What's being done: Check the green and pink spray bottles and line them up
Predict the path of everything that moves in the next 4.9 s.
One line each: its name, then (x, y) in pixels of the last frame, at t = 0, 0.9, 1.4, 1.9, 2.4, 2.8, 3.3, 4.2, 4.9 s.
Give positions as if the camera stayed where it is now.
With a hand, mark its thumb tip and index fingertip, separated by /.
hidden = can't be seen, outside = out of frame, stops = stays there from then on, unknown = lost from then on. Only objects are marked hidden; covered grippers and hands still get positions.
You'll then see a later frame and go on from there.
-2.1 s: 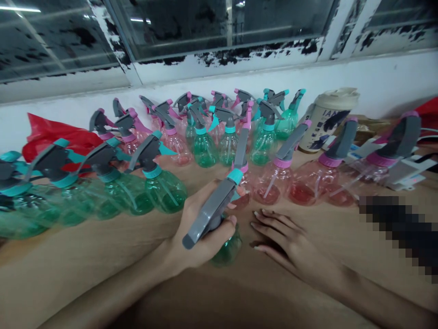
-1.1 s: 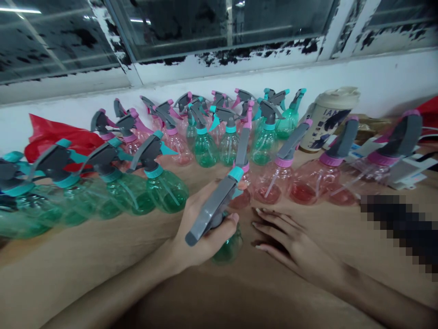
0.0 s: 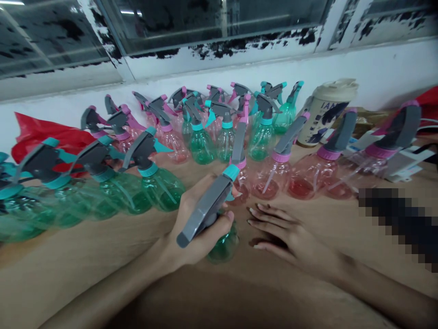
green spray bottle: (216, 219) (216, 218) (215, 219) (214, 218) (215, 217) (216, 217) (213, 218) hidden (199, 218)
left hand: (229, 212)/(232, 203) (228, 211)/(233, 204) (230, 209)/(239, 196) (230, 209)/(233, 200) (229, 206)/(235, 191) (226, 207)/(233, 191) (229, 209)/(230, 199) unknown

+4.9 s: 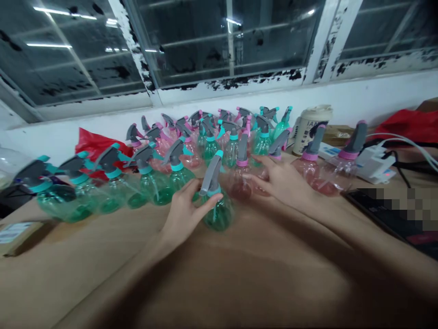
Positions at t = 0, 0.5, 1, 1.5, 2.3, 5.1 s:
green spray bottle: (215, 196) (210, 183) (211, 175) (211, 173) (210, 169) (212, 161)
pink spray bottle: (242, 170) (242, 171) (247, 182) (258, 195) (252, 193) (233, 204)
left hand: (219, 196)/(211, 194) (214, 179)/(213, 172) (212, 171)/(212, 166) (216, 180)/(210, 166) (209, 174)/(205, 164) (241, 193)/(252, 181)
right hand: (249, 175)/(253, 158) (232, 174)/(247, 167) (237, 189)/(247, 173) (247, 210)/(264, 184) (241, 207)/(257, 191) (262, 229)/(253, 210)

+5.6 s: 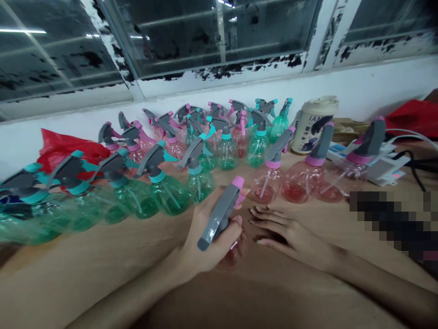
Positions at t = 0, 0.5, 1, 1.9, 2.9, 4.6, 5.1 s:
left hand: (236, 218)/(250, 199) (237, 218)/(242, 213) (236, 216)/(245, 210) (237, 215)/(243, 198) (235, 218)/(248, 203) unknown

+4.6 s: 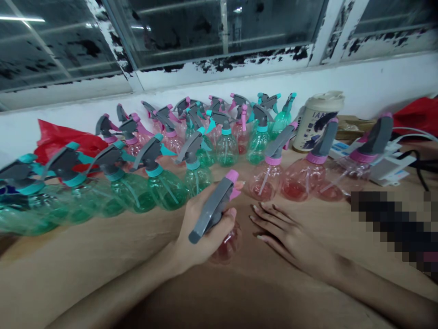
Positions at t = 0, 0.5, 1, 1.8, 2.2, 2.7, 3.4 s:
pink spray bottle: hidden (218, 222) (219, 225) (221, 225) (226, 219) (232, 178) (229, 168)
right hand: (264, 239)/(252, 218) (263, 238)/(252, 218) (264, 239)/(251, 218) (248, 261)/(242, 218) (217, 255)/(223, 212) (230, 203)/(242, 180) (229, 188)/(241, 165)

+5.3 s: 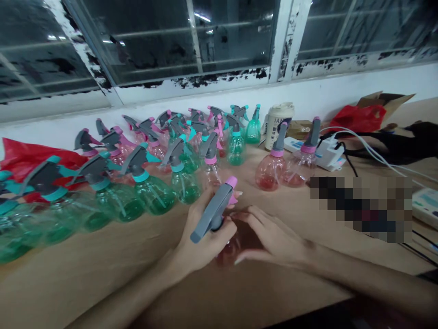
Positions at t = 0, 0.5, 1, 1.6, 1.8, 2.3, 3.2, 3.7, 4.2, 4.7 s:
pink spray bottle: (220, 227) (217, 217) (218, 216) (218, 215) stops
left hand: (226, 219)/(236, 200) (223, 207)/(226, 203) unknown
right hand: (237, 261)/(232, 218) (249, 222)/(247, 211) (246, 223)/(242, 213) (248, 216)/(244, 201) stops

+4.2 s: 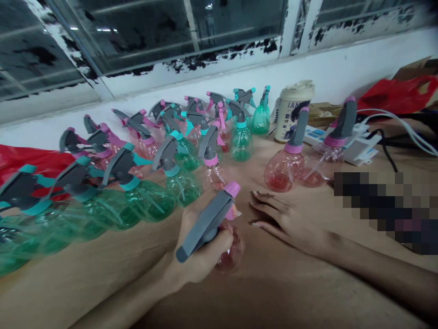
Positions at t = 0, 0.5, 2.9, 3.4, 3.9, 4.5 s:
pink spray bottle: (218, 234) (220, 229) (218, 229) hidden hidden (258, 180)
left hand: (227, 224)/(228, 225) (232, 223)/(241, 205) (231, 221)/(232, 215) unknown
right hand: (259, 224)/(251, 205) (259, 225)/(251, 206) (259, 226)/(251, 205) (259, 231)/(251, 198) (255, 283)/(245, 208) (249, 202)/(262, 179)

